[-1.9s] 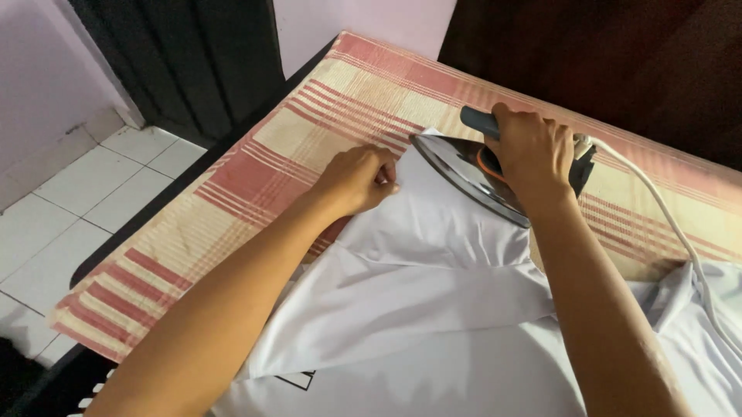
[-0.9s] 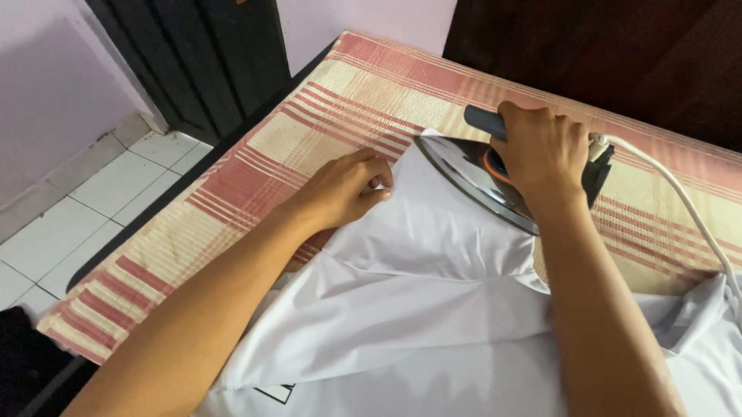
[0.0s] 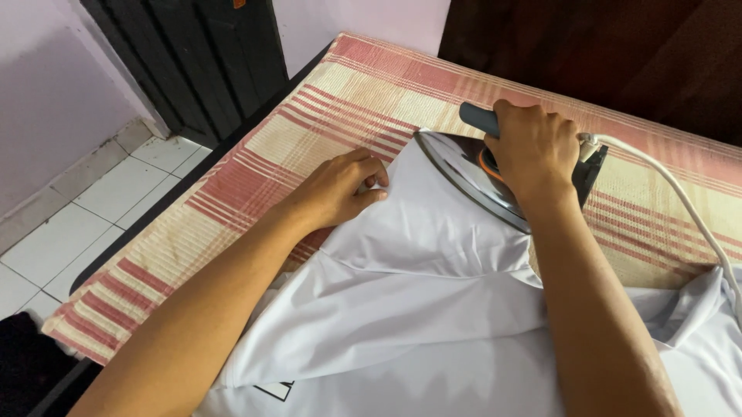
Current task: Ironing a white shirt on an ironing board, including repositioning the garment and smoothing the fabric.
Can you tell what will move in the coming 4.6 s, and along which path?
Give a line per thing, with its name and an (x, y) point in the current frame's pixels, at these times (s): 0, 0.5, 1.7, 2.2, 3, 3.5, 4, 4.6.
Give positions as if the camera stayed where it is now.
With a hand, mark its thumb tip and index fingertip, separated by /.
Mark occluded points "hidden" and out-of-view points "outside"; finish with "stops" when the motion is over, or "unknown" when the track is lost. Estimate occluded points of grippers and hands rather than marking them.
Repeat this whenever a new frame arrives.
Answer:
chrome clothes iron with grey handle: (499, 170) (497, 172) (497, 176) (496, 175) (491, 192) (481, 216) (457, 226) (463, 223)
left hand: (381, 198)/(381, 188) (380, 198)/(381, 188) (382, 197)/(381, 187) (379, 196)/(382, 187) (375, 194)/(375, 189) (371, 188)/(371, 189) (370, 187)/(372, 188) (328, 271)/(304, 269)
right hand: (493, 131)/(511, 137) (499, 133)/(509, 137) (492, 142)/(511, 135) (495, 138)/(508, 138) (482, 167)/(488, 145) (492, 199)/(493, 206) (465, 209)/(472, 213) (464, 196)/(479, 201)

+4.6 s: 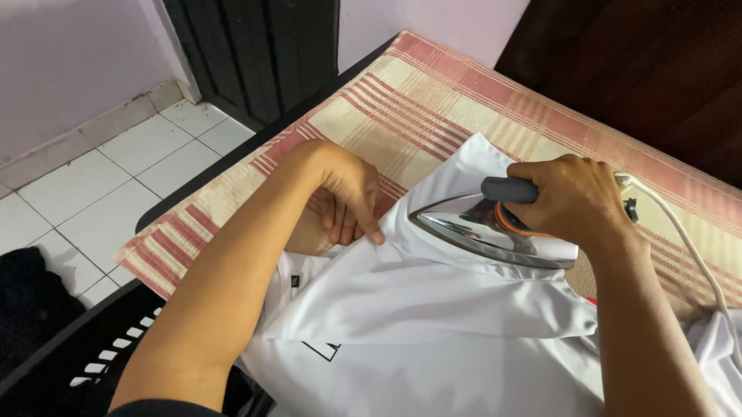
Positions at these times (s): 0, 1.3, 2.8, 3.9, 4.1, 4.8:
chrome clothes iron with grey handle: (508, 227) (483, 236) stops
left hand: (381, 248)/(353, 244) (392, 162)/(371, 176) (398, 165)/(363, 161) stops
right hand: (514, 202)/(527, 209) (477, 211)/(491, 212) (478, 212)/(483, 209) (491, 206)/(493, 208) (479, 215)/(493, 220) (484, 215)/(497, 220)

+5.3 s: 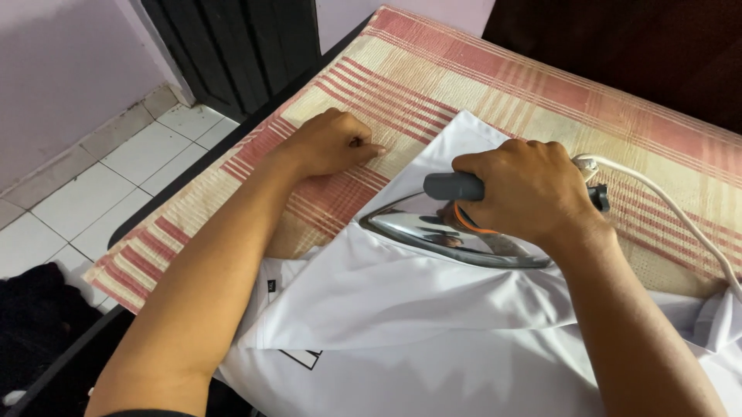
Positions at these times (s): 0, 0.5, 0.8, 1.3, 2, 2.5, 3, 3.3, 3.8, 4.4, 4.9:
chrome clothes iron with grey handle: (471, 224) (471, 232) (471, 228) (468, 224) (470, 220) (472, 220) (476, 207) (477, 212) (474, 214) stops
left hand: (380, 152)/(342, 156) (380, 152)/(341, 153) (380, 151)/(341, 153) (381, 151)/(340, 152) (381, 152)/(339, 152) (376, 153)/(358, 164) stops
right hand: (460, 202)/(479, 206) (471, 205)/(479, 207) (462, 214)/(484, 211) (473, 200)/(478, 198) (471, 194)/(480, 195) (475, 195)/(469, 188) (476, 178)/(477, 161) (476, 184)/(475, 166) (477, 187)/(467, 167) (466, 189)/(461, 166) (463, 186)/(462, 157)

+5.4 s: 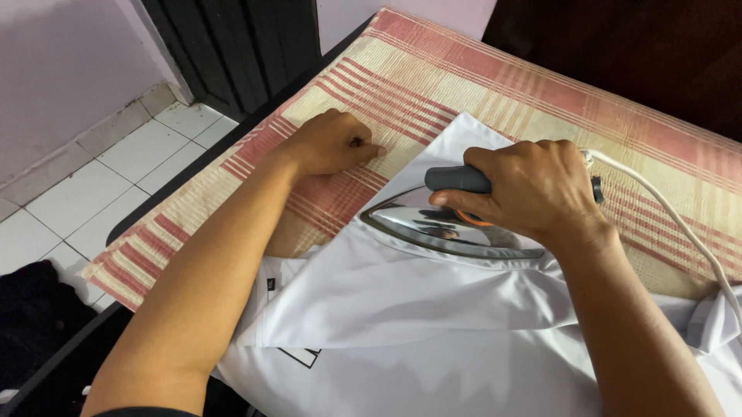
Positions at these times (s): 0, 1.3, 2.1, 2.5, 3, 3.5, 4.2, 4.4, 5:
chrome clothes iron with grey handle: (470, 215) (484, 196) (492, 189) (497, 180) (502, 172) (533, 165) stops
left hand: (383, 151)/(343, 159) (380, 152)/(343, 156) (382, 151)/(344, 158) (382, 152)/(344, 158) (383, 152)/(344, 159) (385, 155)/(347, 162) (399, 194)/(365, 188) (403, 200)/(367, 193) (399, 203)/(368, 195)
right hand: (433, 199)/(499, 188) (448, 157)/(506, 153) (470, 145)/(501, 142) (490, 136)/(506, 130) (494, 138)/(495, 102) (529, 126)/(530, 98) (525, 122)/(539, 102) (529, 128)/(533, 107) (528, 121)/(537, 101)

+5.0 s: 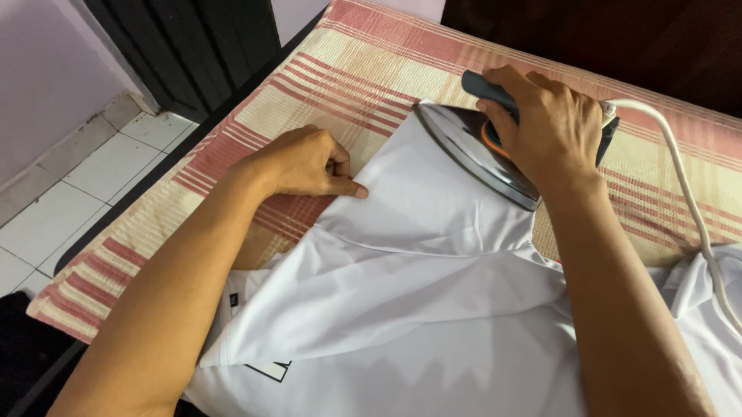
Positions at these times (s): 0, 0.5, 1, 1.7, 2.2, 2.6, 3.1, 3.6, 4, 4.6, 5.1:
chrome clothes iron with grey handle: (499, 146) (501, 148) (500, 146) (504, 153) (511, 195) (510, 185) (499, 211) (488, 201) (497, 205) (476, 202) (490, 170)
left hand: (363, 200)/(330, 195) (364, 199)/(331, 195) (363, 198)/(327, 194) (362, 196)/(329, 194) (363, 196)/(329, 196) (359, 199)/(329, 192) (359, 201)/(329, 193) (354, 195)/(334, 195) (366, 181)/(339, 186) (361, 182)/(352, 183) (359, 175)/(355, 168)
right hand: (486, 104)/(493, 82) (489, 108)/(497, 83) (487, 105)/(498, 83) (489, 114)/(497, 90) (485, 147)/(501, 166) (508, 129)/(537, 162) (499, 149)/(538, 175) (482, 141)/(521, 178) (499, 137)/(535, 177) (455, 201)/(482, 182) (460, 133)/(496, 102)

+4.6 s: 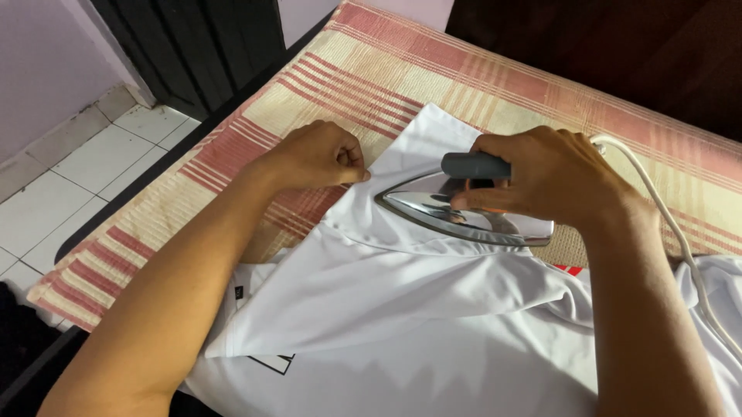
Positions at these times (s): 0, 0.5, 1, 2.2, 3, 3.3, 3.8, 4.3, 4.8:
chrome clothes iron with grey handle: (478, 204) (491, 174) (501, 155) (491, 193) (475, 209) (473, 209) (470, 214) (456, 223) (453, 216)
left hand: (365, 181)/(356, 182) (363, 174)/(360, 168) (365, 176)/(362, 171) (366, 174)/(363, 172) (342, 230)/(318, 222) (343, 224)/(320, 223) (361, 194)/(324, 209) (362, 189)/(328, 204) (365, 180)/(334, 195)
right hand: (457, 202)/(483, 185) (463, 137)/(499, 108) (494, 123)/(509, 89) (501, 175)/(488, 144) (490, 194)/(461, 175) (496, 195)/(468, 172) (469, 199)/(472, 194) (454, 204)/(454, 204) (447, 198)/(453, 198)

